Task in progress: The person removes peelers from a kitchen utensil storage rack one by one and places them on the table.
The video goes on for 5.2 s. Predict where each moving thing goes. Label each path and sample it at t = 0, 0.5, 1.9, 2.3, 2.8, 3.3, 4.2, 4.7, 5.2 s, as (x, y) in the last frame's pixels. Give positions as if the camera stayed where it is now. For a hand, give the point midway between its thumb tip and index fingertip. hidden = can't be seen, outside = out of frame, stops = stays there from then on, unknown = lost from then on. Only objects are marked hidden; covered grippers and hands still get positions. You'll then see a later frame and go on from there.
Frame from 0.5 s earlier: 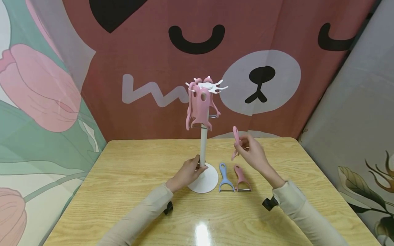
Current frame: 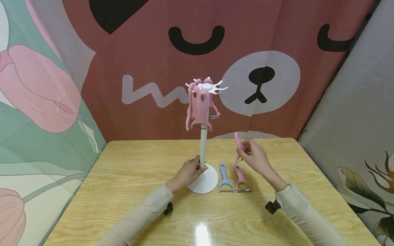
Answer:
pink peeler: (239, 147) (242, 152) (254, 174) (255, 176) (255, 177) (255, 177) (257, 181) stops
right hand: (241, 147) (244, 153) (254, 174) (257, 177) (258, 179) (257, 176) (250, 163) (248, 161) (244, 159)

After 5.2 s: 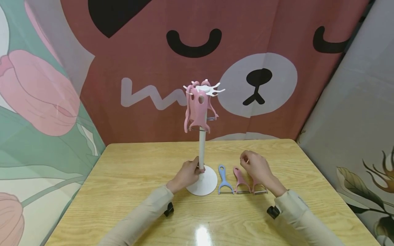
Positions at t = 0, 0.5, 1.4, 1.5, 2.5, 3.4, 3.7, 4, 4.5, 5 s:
pink peeler: (200, 112) (200, 112) (200, 112) (200, 112) (200, 112) (208, 112) (209, 112) stops
right hand: (243, 160) (241, 154) (229, 140) (228, 139) (223, 124) (212, 118) (211, 118) (212, 118) stops

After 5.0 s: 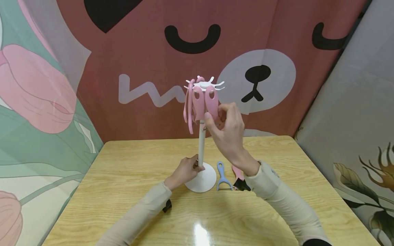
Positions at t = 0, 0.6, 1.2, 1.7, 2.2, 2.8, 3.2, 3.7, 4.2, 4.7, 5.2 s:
pink peeler: (212, 107) (213, 107) (216, 110) (221, 114) (225, 118) (227, 122) (229, 126) (230, 131) (234, 138) (237, 141) (242, 144)
right hand: (214, 114) (214, 113) (217, 115) (222, 118) (226, 122) (229, 126) (231, 129) (231, 134) (235, 140) (239, 143) (244, 148)

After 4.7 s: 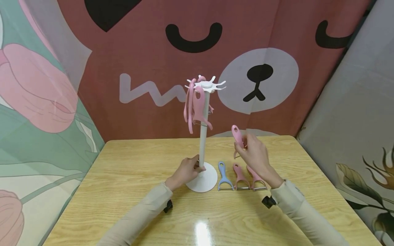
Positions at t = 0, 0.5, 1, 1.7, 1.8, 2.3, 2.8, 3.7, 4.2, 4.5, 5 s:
pink peeler: (239, 141) (243, 144) (248, 150) (253, 157) (254, 157) (259, 163) (265, 166) (270, 172) stops
right hand: (241, 143) (245, 148) (251, 153) (256, 160) (257, 161) (260, 166) (264, 167) (272, 173) (273, 174) (272, 174) (271, 170)

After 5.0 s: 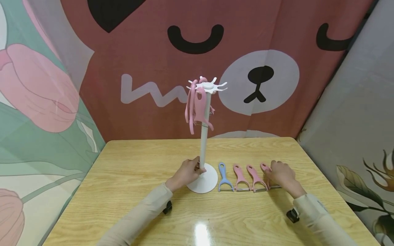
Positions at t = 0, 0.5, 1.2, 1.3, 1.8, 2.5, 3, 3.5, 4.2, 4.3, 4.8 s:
left hand: (206, 168) (206, 168) (206, 169) (206, 168) (199, 168) (190, 156) (184, 147) (181, 142) (180, 134) (180, 133) (178, 125)
right hand: (271, 171) (263, 168) (248, 168) (245, 168) (230, 165) (208, 160) (203, 159) stops

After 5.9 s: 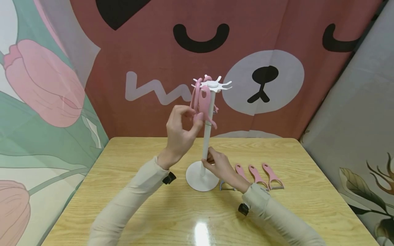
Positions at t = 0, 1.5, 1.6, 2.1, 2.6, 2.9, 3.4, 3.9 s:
pink peeler: (204, 107) (205, 106) (205, 106) (204, 104) (201, 104) (198, 106) (189, 110) (178, 116)
left hand: (199, 113) (207, 110) (207, 109) (206, 108) (203, 109) (200, 110) (190, 113) (180, 119)

